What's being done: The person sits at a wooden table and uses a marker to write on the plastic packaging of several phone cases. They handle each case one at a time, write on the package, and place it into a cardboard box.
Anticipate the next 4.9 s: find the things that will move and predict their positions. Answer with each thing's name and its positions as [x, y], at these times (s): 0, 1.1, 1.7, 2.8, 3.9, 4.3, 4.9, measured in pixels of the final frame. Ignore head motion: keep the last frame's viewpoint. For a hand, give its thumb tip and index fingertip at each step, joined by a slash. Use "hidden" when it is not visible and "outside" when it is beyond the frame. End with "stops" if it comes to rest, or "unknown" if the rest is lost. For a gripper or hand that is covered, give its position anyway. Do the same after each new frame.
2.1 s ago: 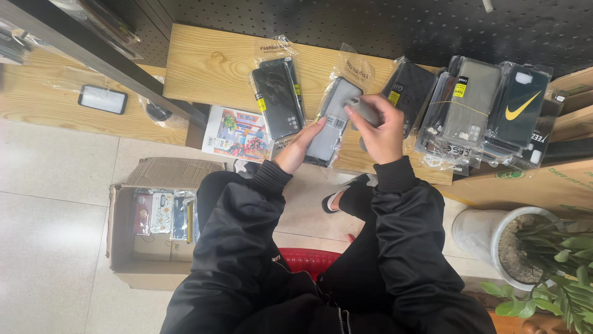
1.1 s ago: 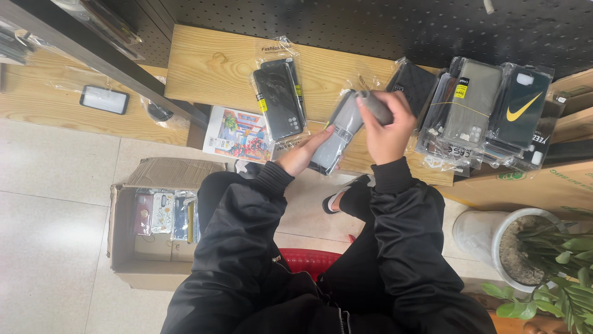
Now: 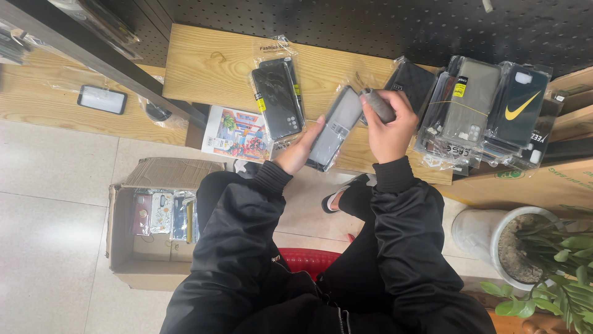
brown phone case in plastic bag: [335, 127] [328, 115] [333, 123] [319, 107] [327, 113] stops
grey wiping cloth: [378, 105] [360, 115] [357, 120] [339, 134] [357, 117] [358, 116] [354, 119]
left hand: [323, 111]/[332, 121] [322, 105]/[334, 120] [317, 112]/[330, 121] [314, 102]/[313, 99] [318, 112]/[331, 117] [324, 116]/[328, 116] [323, 108]/[332, 97]
right hand: [366, 99]/[371, 95] [343, 114]/[347, 106] [337, 119]/[341, 109] [322, 139]/[322, 132] [339, 116]/[343, 109] [339, 115]/[344, 108] [333, 116]/[335, 112]

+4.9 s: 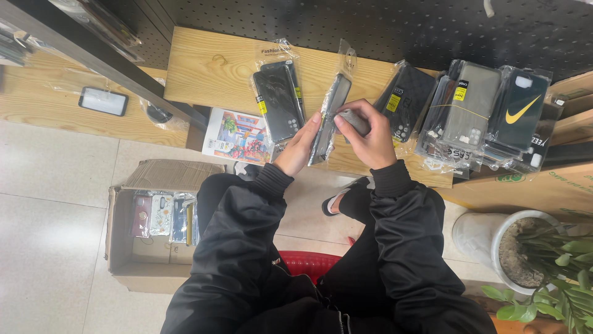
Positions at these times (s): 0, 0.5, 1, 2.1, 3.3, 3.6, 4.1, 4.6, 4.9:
brown phone case in plastic bag: [330, 115] [320, 103] [335, 122] [280, 96] [276, 89] [273, 89] stops
black phone case in bag with yellow label: [407, 99] [407, 99] [407, 99] [407, 99] [407, 99] [405, 101] [355, 131] [290, 80] [306, 77]
grey wiping cloth: [355, 122] [363, 110] [370, 106] [361, 110] [366, 170] [371, 165] [337, 166] [386, 124] [343, 128]
left hand: [323, 110]/[332, 99] [328, 124]/[325, 107] [339, 137]/[342, 129] [290, 118]/[261, 95] [284, 100]/[273, 85] [281, 99]/[274, 86] [334, 121]/[348, 119] [294, 101]/[284, 81] [300, 104]/[293, 80]
right hand: [333, 118]/[336, 114] [358, 105]/[362, 100] [362, 103]/[368, 102] [354, 112]/[360, 106] [386, 140]/[357, 153] [392, 138]/[372, 151] [329, 149]/[332, 141] [381, 113]/[392, 108] [326, 129]/[333, 117]

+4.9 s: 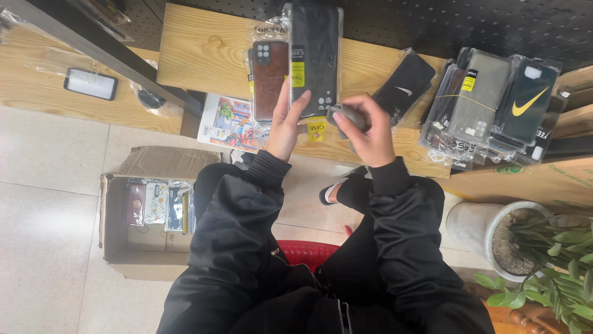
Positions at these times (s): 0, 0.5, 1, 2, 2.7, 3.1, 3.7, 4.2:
black phone case in bag with yellow label: [313, 63] [342, 82] [348, 96] [351, 108] [360, 126] [355, 123] stops
grey wiping cloth: [347, 118] [361, 117] [363, 116] [364, 116] [389, 105] [382, 103] [389, 106] [383, 108]
left hand: [303, 92]/[294, 67] [323, 112]/[324, 82] [328, 122]/[336, 94] [328, 137]/[344, 114] [332, 144]/[347, 132] [330, 142]/[340, 136] [332, 143]/[346, 130] [328, 146]/[343, 136]
right hand: [330, 118]/[337, 106] [341, 114]/[349, 105] [341, 113]/[351, 102] [344, 112]/[351, 104] [376, 95]/[384, 90] [368, 94]/[379, 88] [376, 96]/[385, 90] [365, 99]/[375, 93]

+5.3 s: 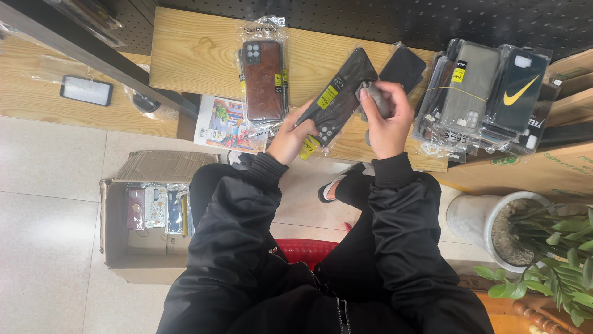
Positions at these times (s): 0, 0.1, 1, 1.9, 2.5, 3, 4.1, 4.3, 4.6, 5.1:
black phone case in bag with yellow label: [338, 97] [333, 92] [344, 107] [340, 102] [334, 92] [335, 95] [339, 113] [334, 103] [329, 99] [329, 91]
grey wiping cloth: [374, 100] [366, 105] [388, 99] [382, 99] [373, 102] [373, 102] [376, 99] [374, 100] [366, 104] [366, 104]
left hand: [315, 132]/[328, 99] [315, 127]/[325, 92] [324, 143]/[337, 108] [319, 135]/[333, 99] [313, 127]/[321, 90] [322, 132]/[333, 96] [330, 143]/[326, 141] [334, 132]/[334, 107] [324, 124]/[328, 114] [317, 114]/[312, 105]
right hand: [363, 92]/[371, 86] [345, 102]/[354, 93] [380, 87]/[389, 81] [374, 86]/[383, 80] [362, 94]/[369, 87] [358, 95]/[367, 88] [364, 90]/[371, 85] [360, 91]/[369, 86] [349, 96]/[358, 90] [353, 98]/[361, 90]

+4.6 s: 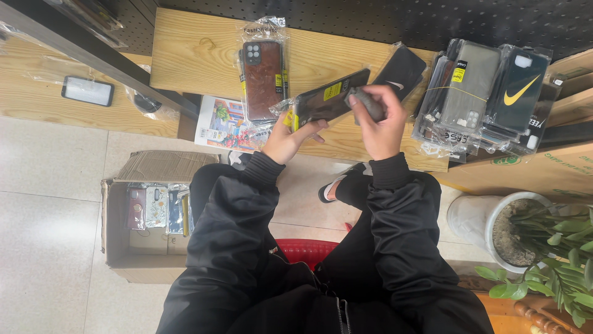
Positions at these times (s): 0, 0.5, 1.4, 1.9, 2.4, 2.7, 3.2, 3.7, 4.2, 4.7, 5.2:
black phone case in bag with yellow label: [329, 99] [330, 91] [339, 118] [333, 126] [314, 125] [318, 135] [317, 134] [317, 131] [327, 126] stops
grey wiping cloth: [366, 104] [367, 104] [366, 105] [358, 111] [352, 117] [363, 108] [354, 116] [354, 114] [353, 114] [358, 109] [359, 108]
left hand: [325, 123]/[328, 114] [318, 113]/[313, 105] [332, 125]/[327, 126] [328, 119]/[330, 118] [305, 91]/[314, 91] [331, 100]/[324, 97] [319, 97]/[321, 93] [315, 99]/[321, 93] [335, 126]/[332, 112] [333, 137]/[334, 125] [333, 130]/[335, 120]
right hand: [349, 96]/[358, 90] [353, 98]/[362, 90] [350, 95]/[355, 91] [340, 104]/[346, 96] [330, 114]/[339, 104] [351, 101]/[357, 93] [336, 120]/[342, 107] [335, 116]/[340, 102] [332, 111]/[339, 102] [339, 100]/[346, 95] [341, 98]/[348, 94]

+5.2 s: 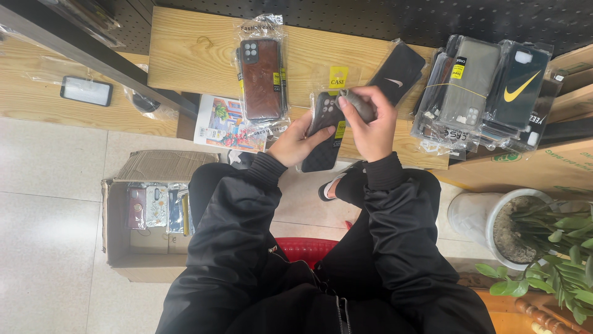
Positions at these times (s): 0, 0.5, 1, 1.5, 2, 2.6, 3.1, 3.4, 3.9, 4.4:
black phone case in bag with yellow label: [325, 128] [326, 129] [324, 128] [324, 132] [321, 141] [323, 130] [316, 126] [303, 112] [307, 115] [314, 114]
grey wiping cloth: [358, 106] [362, 103] [362, 104] [352, 111] [348, 113] [347, 114] [349, 110] [340, 118] [348, 114] [345, 114]
left hand: [332, 129]/[334, 118] [331, 127]/[335, 114] [328, 124]/[332, 110] [329, 130]/[333, 118] [330, 138]/[332, 129] [330, 127]/[332, 113] [317, 117]/[322, 106] [300, 105]/[301, 95] [306, 101]/[309, 93] [316, 99]/[296, 81]
right hand: [339, 97]/[347, 92] [348, 93]/[355, 88] [347, 95]/[355, 91] [332, 104]/[339, 98] [331, 107]/[336, 101] [329, 110]/[335, 103] [333, 104]/[339, 98] [322, 120]/[328, 109] [333, 108]/[336, 101] [330, 110]/[333, 106]

